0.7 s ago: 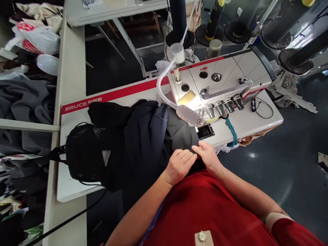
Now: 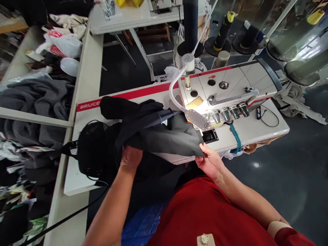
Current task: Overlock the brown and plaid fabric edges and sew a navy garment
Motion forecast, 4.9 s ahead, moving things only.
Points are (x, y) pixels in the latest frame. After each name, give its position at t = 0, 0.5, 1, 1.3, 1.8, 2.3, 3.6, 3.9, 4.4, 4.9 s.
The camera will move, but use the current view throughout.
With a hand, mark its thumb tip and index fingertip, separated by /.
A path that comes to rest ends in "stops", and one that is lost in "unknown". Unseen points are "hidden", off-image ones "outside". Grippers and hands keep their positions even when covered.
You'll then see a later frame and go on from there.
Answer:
navy garment: (151, 130) (147, 101) (150, 121) (152, 119) (154, 121) (155, 123) (157, 125) (157, 124) (156, 123) (155, 121)
left hand: (144, 140)/(141, 129) (147, 103)/(148, 90) (175, 153)/(177, 146) (190, 158)/(195, 156) (191, 156)/(190, 157) (189, 156)/(183, 156) (194, 150)/(201, 149) (193, 149)/(201, 148) (194, 144)/(202, 142) (196, 142)/(201, 140)
right hand: (198, 145)/(200, 142) (187, 146)/(188, 142) (190, 150)/(188, 150) (196, 150)/(194, 152) (199, 148)/(198, 149) (200, 147)/(200, 149) (198, 143)/(196, 143) (198, 143)/(196, 141) (199, 139)/(197, 139) (198, 144)/(196, 142)

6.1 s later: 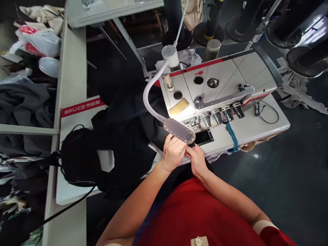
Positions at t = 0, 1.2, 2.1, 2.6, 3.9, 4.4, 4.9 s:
navy garment: (136, 128) (134, 128) (135, 127) (135, 126) (134, 124) (133, 125) (129, 123)
left hand: (186, 144)/(190, 142) (184, 140)/(188, 140) (184, 141)/(186, 139) (184, 139)/(187, 138) (183, 138)/(186, 138) (181, 140)/(186, 140) (177, 129)/(177, 132)
right hand: (185, 146)/(185, 145) (185, 144)/(183, 147) (196, 146)/(193, 141) (191, 148)/(188, 140) (193, 145)/(188, 139) (193, 143)/(192, 138) (194, 144)/(194, 136)

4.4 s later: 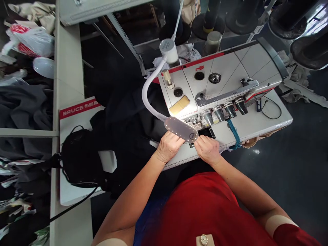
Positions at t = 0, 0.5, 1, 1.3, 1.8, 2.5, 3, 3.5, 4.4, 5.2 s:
navy garment: (133, 124) (129, 123) (123, 121) (116, 122) (115, 125) (86, 132) (91, 136) (100, 138) (111, 135) (117, 128)
left hand: (183, 138)/(188, 138) (178, 127)/(178, 130) (171, 113)/(177, 113) (166, 119)/(171, 116) (165, 111)/(168, 110) (103, 152)/(107, 149) (98, 171)/(100, 169) (126, 169)/(135, 164) (150, 131)/(150, 136) (164, 135)/(166, 136)
right hand: (195, 141)/(193, 136) (196, 142)/(196, 134) (201, 156)/(199, 147) (197, 160)/(194, 151) (170, 150)/(174, 131) (179, 176)/(173, 168) (143, 164)/(149, 150) (145, 160)/(147, 145) (161, 160)/(156, 153) (253, 121)/(253, 116)

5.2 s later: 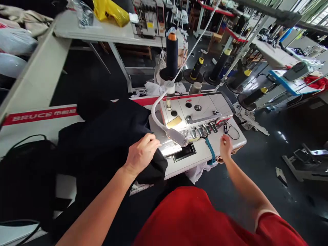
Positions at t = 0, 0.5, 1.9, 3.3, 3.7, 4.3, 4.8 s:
navy garment: (120, 137) (126, 139) (112, 143) (111, 140) (111, 139) (115, 137) (116, 134)
blue thread snips on a cord: (225, 128) hidden (175, 157) (164, 157) (172, 164) (174, 151) (171, 152)
left hand: (159, 145)/(159, 147) (163, 143)/(163, 147) (155, 145)/(155, 148) (158, 152)/(159, 156) (153, 151)/(160, 150) (157, 145)/(159, 148) (156, 148)/(159, 150)

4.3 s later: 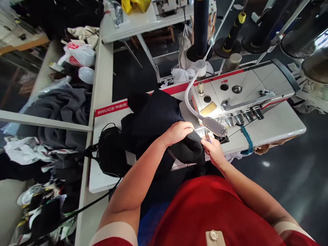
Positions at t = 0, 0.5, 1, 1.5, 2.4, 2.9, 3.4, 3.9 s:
blue thread snips on a cord: (208, 137) (204, 137) (197, 141) (198, 141) (195, 141) (197, 143) (205, 138) (199, 136)
left hand: (192, 130)/(194, 134) (190, 134)/(194, 135) (190, 130)/(191, 134) (190, 129)/(190, 135) (193, 133)/(192, 139) (193, 132)/(193, 138) (192, 132)/(192, 138) (189, 141)/(191, 137)
right hand: (201, 140)/(204, 145) (199, 138)/(200, 141) (196, 143)/(198, 141) (197, 142)/(199, 141) (198, 145)/(198, 143) (197, 146)/(198, 142) (202, 140)/(201, 138) (194, 135)/(193, 138)

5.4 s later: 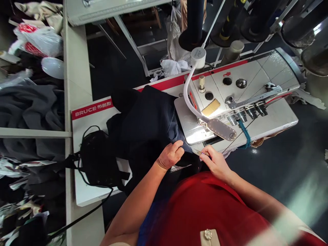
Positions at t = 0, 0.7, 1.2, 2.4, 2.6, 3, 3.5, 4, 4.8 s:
navy garment: (150, 128) (151, 131) (150, 133) (152, 126) (152, 125) stops
blue thread snips on a cord: (202, 154) (195, 165) (194, 168) (205, 149) (205, 149) (205, 147) (210, 146) (219, 140) (241, 127)
left hand: (181, 150)/(181, 153) (179, 155)/(178, 153) (184, 149)/(185, 156) (188, 143)/(192, 148) (189, 141)/(193, 146) (190, 141)/(195, 149) (189, 143)/(193, 147) (186, 144)/(191, 147) (189, 144)/(195, 148)
right hand: (201, 156)/(203, 158) (198, 161)/(194, 160) (195, 164)/(193, 160) (204, 152)/(204, 152) (205, 154)/(204, 153) (203, 152)/(202, 150) (202, 150)/(201, 146) (211, 141)/(212, 147) (202, 157)/(202, 145)

